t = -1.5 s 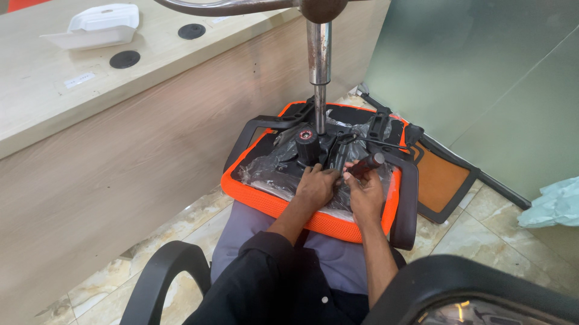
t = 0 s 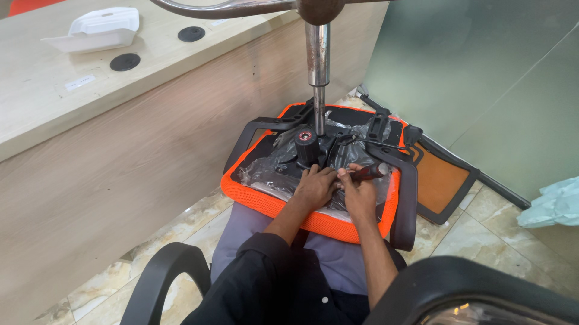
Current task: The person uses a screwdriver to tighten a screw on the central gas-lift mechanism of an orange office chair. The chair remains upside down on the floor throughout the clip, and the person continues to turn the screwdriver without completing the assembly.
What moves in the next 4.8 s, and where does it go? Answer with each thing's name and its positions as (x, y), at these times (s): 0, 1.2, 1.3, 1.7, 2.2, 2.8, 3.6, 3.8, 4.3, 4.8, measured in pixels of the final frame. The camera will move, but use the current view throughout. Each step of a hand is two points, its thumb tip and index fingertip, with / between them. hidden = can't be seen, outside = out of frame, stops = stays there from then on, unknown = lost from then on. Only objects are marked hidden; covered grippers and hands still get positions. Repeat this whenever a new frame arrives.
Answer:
right hand: (342, 171)/(348, 166) (346, 174)/(366, 160) (346, 173)/(364, 163) (347, 173)/(362, 164) (350, 174)/(366, 165) (349, 177)/(362, 166) (347, 176)/(359, 166) stops

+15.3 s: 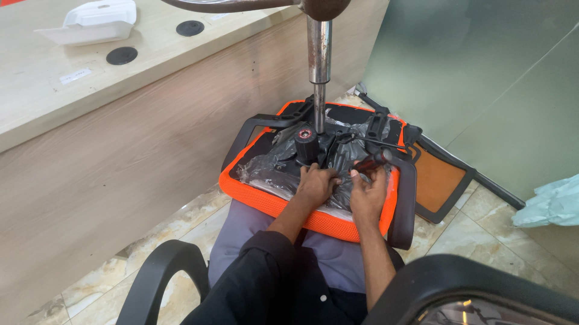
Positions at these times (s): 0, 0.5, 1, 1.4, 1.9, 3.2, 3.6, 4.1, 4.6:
screwdriver with dark red handle: (364, 166) (363, 169) (366, 170) (367, 179) (367, 176) (368, 172) (371, 170) (367, 170) (366, 173)
right hand: (351, 169)/(366, 160) (351, 173)/(363, 160) (351, 172)/(366, 160) (346, 171)/(360, 163) (346, 172)/(359, 165) (346, 172)/(357, 170) (355, 172)/(371, 159) (350, 172)/(368, 163) (347, 172)/(363, 167)

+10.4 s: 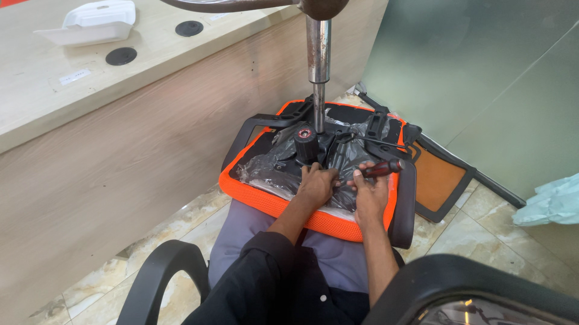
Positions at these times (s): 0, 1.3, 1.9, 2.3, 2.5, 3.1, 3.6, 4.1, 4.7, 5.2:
right hand: (356, 174)/(367, 165) (354, 172)/(365, 169) (355, 172)/(368, 166) (360, 171)/(371, 165) (361, 173)/(369, 165) (354, 172)/(365, 166) (358, 174)/(366, 165) (355, 175)/(364, 164) (344, 175)/(355, 172) (347, 173)/(357, 174)

